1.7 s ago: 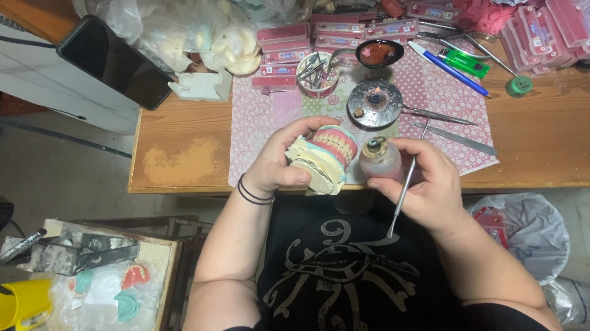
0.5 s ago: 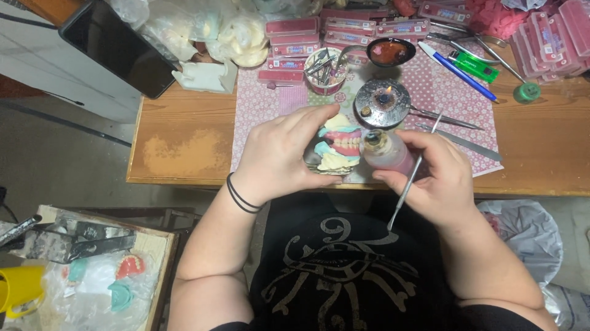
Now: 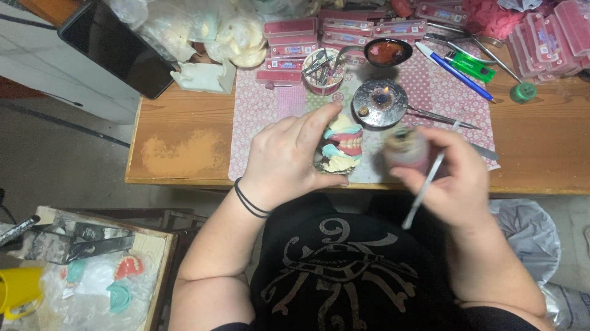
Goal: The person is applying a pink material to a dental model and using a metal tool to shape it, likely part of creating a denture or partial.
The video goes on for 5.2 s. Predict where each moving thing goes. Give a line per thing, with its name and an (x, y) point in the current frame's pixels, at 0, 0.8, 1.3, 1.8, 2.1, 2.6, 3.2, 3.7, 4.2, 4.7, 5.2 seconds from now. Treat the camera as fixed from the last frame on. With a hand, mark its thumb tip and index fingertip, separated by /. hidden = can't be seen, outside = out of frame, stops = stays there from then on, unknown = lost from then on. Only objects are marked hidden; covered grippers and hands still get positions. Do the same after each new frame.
plastic torch bottle with pink liquid: (407, 153) (531, 113) stops
long double-ended metal wax spatula: (429, 179) (422, 167) (417, 159) (412, 160) (412, 161) (422, 149) (411, 163) (426, 143) (430, 132) (414, 159) (410, 159)
left hand: (348, 185)/(336, 106) (356, 171)/(331, 111) (350, 165)/(326, 109) stops
right hand: (398, 169)/(425, 132) outside/(589, 126) (370, 144)/(377, 140) (362, 141)/(377, 143) (360, 141)/(374, 143) (366, 139)/(380, 139) (357, 139)/(366, 145) (367, 134)/(382, 136) (370, 130)/(386, 130) (367, 139)/(385, 146) (362, 141)/(379, 146)

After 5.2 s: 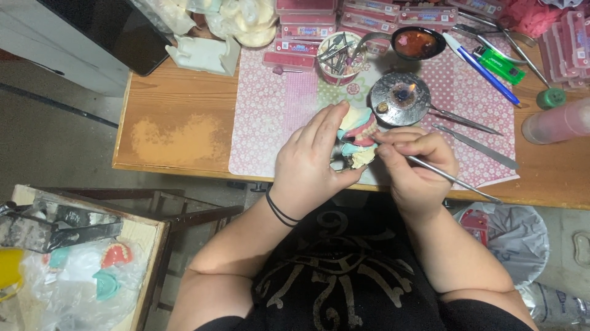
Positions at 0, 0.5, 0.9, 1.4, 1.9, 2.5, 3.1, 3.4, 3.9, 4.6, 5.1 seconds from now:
plastic torch bottle with pink liquid: (560, 123) (560, 123) (560, 123) (560, 123) (560, 123) (560, 123) (560, 123) (560, 123) (560, 123) (560, 123) (586, 122)
long double-ended metal wax spatula: (435, 170) (448, 155) (445, 159) (435, 178) (427, 179) (440, 169) (459, 141) (544, 82) (499, 4) (545, 108) outside
left hand: (360, 165)/(344, 106) (359, 165)/(344, 106) (360, 166)/(345, 106) (359, 167)/(344, 107) (358, 166)/(344, 106) (359, 169)/(343, 108) (359, 168)/(344, 107) (361, 167)/(344, 107) (360, 168)/(346, 106) (362, 168)/(346, 106) (366, 164)/(355, 103)
right hand: (382, 144)/(402, 152) (391, 137)/(410, 142) (385, 141)/(404, 146) (379, 146)/(398, 154) (372, 149)/(391, 158) (375, 144)/(395, 150) (391, 136)/(411, 137) (477, 65)/(513, 65) (460, 21)/(476, 26) (483, 69)/(510, 72) (580, 127)/outside

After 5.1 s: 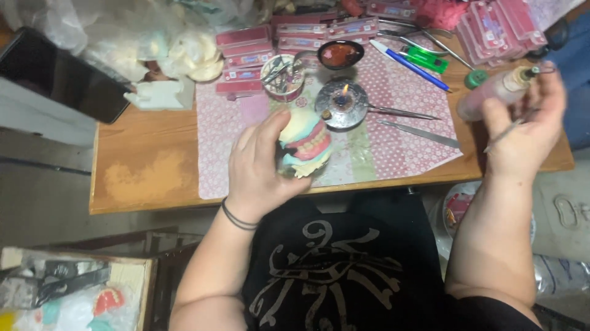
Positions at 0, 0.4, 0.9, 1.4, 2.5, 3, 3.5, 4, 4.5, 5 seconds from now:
dental model with pink wax dentures: (305, 144) (307, 140) (296, 151) (296, 156) (290, 161) (287, 160) (290, 136) (294, 137) (297, 143) (302, 145)
plastic torch bottle with pink liquid: (496, 94) (440, 125) (339, 158) (345, 165) (350, 169) (351, 170) (358, 153) (332, 169) (452, 113) (490, 94)
long double-ended metal wax spatula: (512, 128) (454, 161) (369, 174) (375, 177) (376, 183) (376, 183) (379, 174) (355, 183) (457, 147) (423, 152)
left hand: (315, 168)/(286, 116) (296, 173)/(300, 104) (275, 176)/(304, 113) (277, 184)/(303, 123) (271, 186)/(298, 125) (268, 186)/(294, 122) (296, 172)/(276, 105) (292, 167)/(279, 111) (314, 173)/(281, 120) (319, 171)/(289, 116)
right hand: (494, 99)/(538, 70) (424, 140)/(460, 106) (331, 189)/(348, 135) (336, 192)/(354, 146) (339, 196)/(356, 149) (340, 197)/(357, 149) (344, 178)/(369, 135) (318, 191)/(337, 151) (427, 125)/(466, 102) (518, 101)/(529, 87)

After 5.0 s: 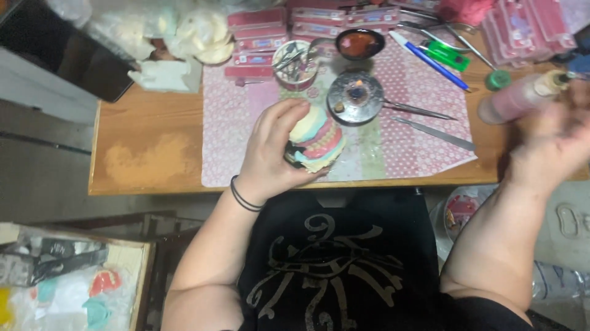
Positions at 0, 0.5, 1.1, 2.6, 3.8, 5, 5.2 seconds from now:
long double-ended metal wax spatula: (442, 155) (403, 158) (389, 156) (384, 162) (394, 158) (397, 163) (392, 165)
left hand: (330, 167)/(304, 107) (322, 166)/(290, 105) (322, 165)/(289, 106) (324, 156)/(291, 103) (329, 160)/(305, 101) (332, 158)/(307, 104) (335, 158)/(309, 103)
right hand: (545, 108)/(558, 94) (362, 145)/(365, 136) (344, 144)/(363, 147) (338, 146)/(353, 150) (347, 147)/(365, 146) (346, 147)/(363, 150) (342, 148)/(358, 152)

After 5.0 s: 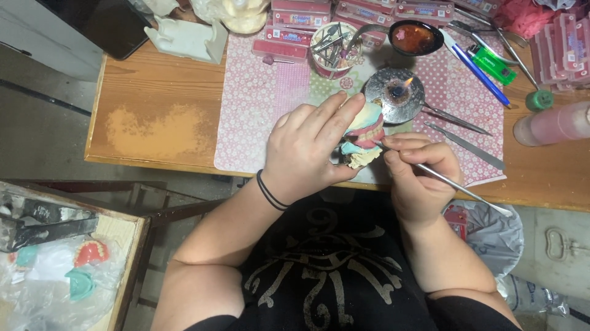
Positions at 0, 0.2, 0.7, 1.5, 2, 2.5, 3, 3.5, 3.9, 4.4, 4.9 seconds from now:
dental model with pink wax dentures: (362, 132) (363, 133) (363, 134) (364, 136) (359, 137) (351, 141) (345, 135) (342, 134) (334, 130) (337, 139) (339, 143)
long double-ended metal wax spatula: (442, 178) (438, 180) (440, 182) (429, 182) (478, 165) (502, 6) (516, 5) (536, 14) (517, 151) (432, 169) (440, 182)
left hand: (366, 161)/(358, 100) (371, 162)/(359, 100) (370, 158)/(361, 101) (371, 160)/(363, 105) (362, 175)/(353, 103) (359, 166)/(340, 108) (347, 166)/(330, 108) (340, 162)/(327, 97) (331, 161)/(325, 97) (340, 168)/(328, 102) (349, 168)/(332, 109)
right hand: (387, 153)/(406, 159) (382, 153)/(401, 160) (383, 156)/(402, 163) (376, 163)/(394, 165) (421, 141)/(441, 145) (447, 20)/(469, 24) (456, 15)/(476, 22) (472, 15)/(497, 30) (453, 111)/(467, 107) (394, 157)/(396, 152) (382, 161)/(408, 163)

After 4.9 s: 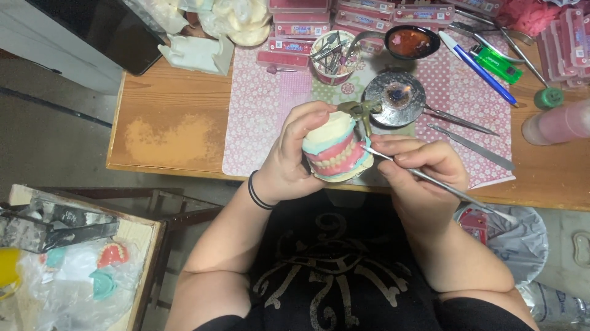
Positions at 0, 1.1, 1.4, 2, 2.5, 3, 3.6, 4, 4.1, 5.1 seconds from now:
long double-ended metal wax spatula: (437, 183) (447, 175) (446, 172) (433, 178) (432, 175) (408, 193) (410, 188) (403, 202) (405, 198) (398, 202)
pointed metal carving tool: (462, 122) (462, 122) (462, 122) (462, 122) (462, 122) (462, 122) (462, 122) (445, 131) stops
left hand: (347, 171)/(327, 115) (345, 170)/(330, 118) (343, 170)/(329, 117) (339, 169)/(330, 116) (335, 170)/(331, 114) (342, 166)/(332, 108) (336, 165)/(329, 104) (333, 164)/(327, 105) (333, 165)/(326, 105) (339, 163)/(322, 101)
right hand: (379, 164)/(404, 165) (377, 161)/(404, 166) (378, 162)/(405, 165) (375, 165)/(400, 168) (375, 167)/(400, 168) (360, 170)/(385, 179) (359, 169)/(387, 176) (350, 171)/(377, 183) (352, 172)/(378, 182) (345, 171)/(371, 181)

